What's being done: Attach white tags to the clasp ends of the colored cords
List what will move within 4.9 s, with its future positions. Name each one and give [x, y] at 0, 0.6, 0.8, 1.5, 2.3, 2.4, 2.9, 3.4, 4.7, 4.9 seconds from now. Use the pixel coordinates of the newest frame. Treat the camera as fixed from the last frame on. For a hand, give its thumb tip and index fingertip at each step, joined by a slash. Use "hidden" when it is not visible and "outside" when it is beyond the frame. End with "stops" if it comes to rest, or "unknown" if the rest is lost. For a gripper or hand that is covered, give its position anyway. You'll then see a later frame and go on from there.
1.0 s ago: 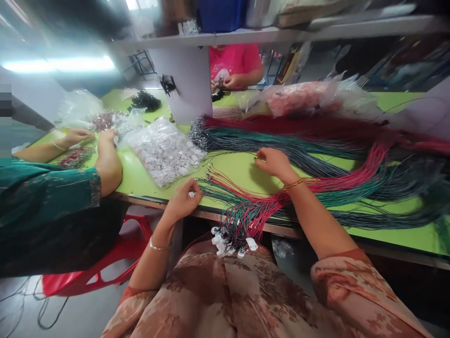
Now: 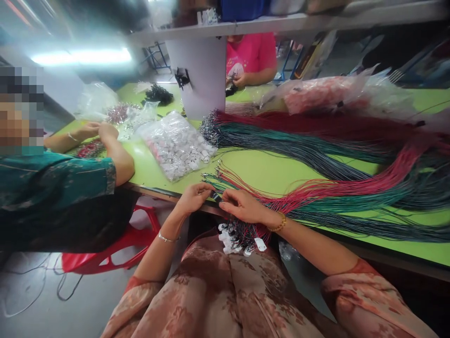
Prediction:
black tape roll: [219, 200] [216, 202] [216, 203] [219, 202] [219, 188] [219, 186] [219, 178] [223, 202] [220, 197] [234, 185]
left hand: [211, 193]/[214, 194] [213, 194]/[214, 199] [214, 194]/[214, 198] [214, 194]/[218, 196] [218, 199]/[221, 198] [220, 199]/[221, 200] [214, 192]/[215, 189] [214, 197]/[215, 201] [217, 189]/[213, 196] [216, 184]/[212, 192]
right hand: [220, 206]/[230, 207] [216, 203]/[225, 208] [215, 204]/[224, 209] [222, 191]/[217, 186] [215, 179]/[218, 192] [213, 185]/[215, 188] [224, 183]/[228, 171] [219, 190]/[225, 198] [219, 201]/[225, 204] [222, 211]/[222, 214]

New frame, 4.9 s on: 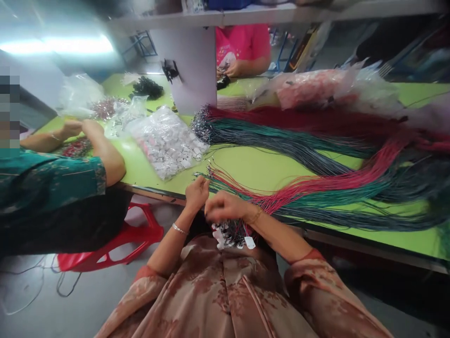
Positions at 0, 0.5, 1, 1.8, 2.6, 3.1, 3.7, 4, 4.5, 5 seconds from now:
black tape roll: [226, 184] [253, 157] [257, 162] stops
small white plastic tag: hidden hidden hidden hidden [197, 179] [202, 189] [206, 188] stops
left hand: [209, 183]/[206, 190] [212, 207]/[210, 204] [221, 225]/[214, 216] [191, 163]/[191, 161] [197, 180]/[197, 174] [201, 188]/[202, 184] [208, 187]/[208, 185] [207, 185]/[207, 183] [204, 184]/[204, 183] [211, 186]/[211, 184]
right hand: [213, 211]/[214, 213] [249, 157]/[249, 154] [210, 195]/[212, 195] [213, 191]/[214, 191] [209, 186]/[211, 190] [211, 194]/[213, 197] [213, 191]/[214, 195] stops

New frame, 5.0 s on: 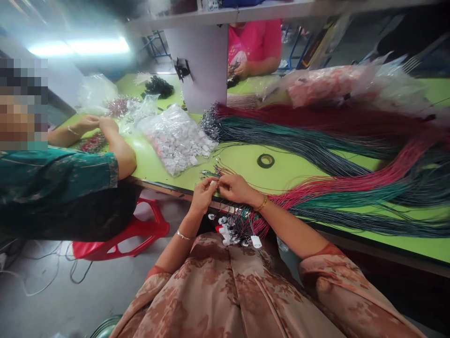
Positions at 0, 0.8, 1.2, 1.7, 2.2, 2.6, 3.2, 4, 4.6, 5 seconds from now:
right hand: [221, 187]/[222, 192] [218, 187]/[222, 192] [225, 181]/[225, 183] [228, 172]/[227, 172] [222, 173]/[223, 175] [217, 159]/[220, 161] [226, 181]/[228, 185] [225, 182]/[229, 186] [222, 180]/[226, 184] [227, 159]/[227, 163]

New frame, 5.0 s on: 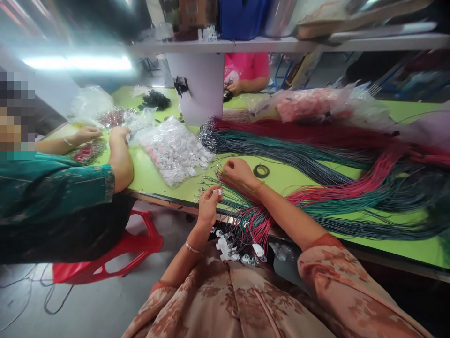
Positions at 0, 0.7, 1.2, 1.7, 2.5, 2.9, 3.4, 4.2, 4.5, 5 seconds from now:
small white plastic tag: [219, 192] [220, 191] [218, 190] [217, 191] [233, 218] [234, 237] stops
small white plastic tag: hidden hidden hidden hidden hidden hidden hidden [188, 169] [205, 182] [208, 191]
left hand: [219, 190]/[219, 188] [220, 189]/[219, 187] [217, 188]/[214, 187] [217, 190]/[216, 188] [234, 210]/[235, 207] [238, 218]/[240, 212] [192, 175]/[195, 172] [192, 173]/[192, 167] [204, 183]/[202, 181] [213, 191]/[210, 188]
right hand: [225, 171]/[225, 174] [222, 170]/[222, 172] [222, 176]/[224, 180] [225, 189]/[231, 194] [224, 184]/[228, 190] [217, 200]/[218, 201] [220, 191]/[219, 192] [215, 184]/[216, 185] [216, 186]/[217, 189] [215, 192]/[218, 195]

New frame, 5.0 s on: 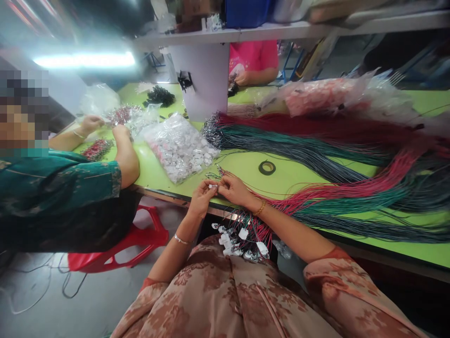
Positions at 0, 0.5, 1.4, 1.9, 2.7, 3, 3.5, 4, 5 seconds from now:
small white plastic tag: [212, 187] [209, 196] [212, 195] [213, 196] [214, 194] [214, 191] [215, 190] [220, 191] [219, 192]
left hand: [217, 187]/[214, 184] [214, 197]/[214, 195] [213, 192]/[213, 193] [213, 193]/[213, 194] [214, 190]/[213, 190] [213, 188]/[212, 188] [214, 187]/[213, 187] [220, 188]/[220, 186] [219, 189]/[219, 187]
right hand: [220, 188]/[223, 191] [223, 188]/[224, 192] [225, 186]/[224, 186] [228, 181]/[227, 184] [218, 173]/[218, 175] [215, 178]/[217, 180] [226, 190]/[227, 192] [225, 193]/[228, 198] [229, 177]/[229, 178]

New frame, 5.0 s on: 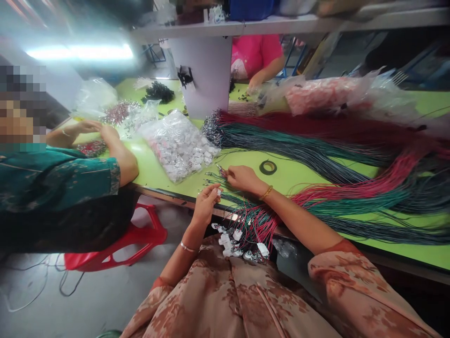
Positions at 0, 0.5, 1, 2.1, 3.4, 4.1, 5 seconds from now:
small white plastic tag: [219, 192] [216, 188] [217, 189] [233, 237] stops
left hand: [219, 189]/[219, 186] [215, 185]/[212, 185] [217, 186]/[215, 186] [217, 187]/[220, 181] [209, 184]/[209, 186] [212, 188]/[214, 190] [209, 186]/[209, 186]
right hand: [229, 176]/[229, 177] [222, 182]/[222, 184] [222, 188]/[224, 190] [219, 195]/[220, 198] [217, 188]/[222, 192] [218, 195]/[220, 199] [215, 176]/[217, 179]

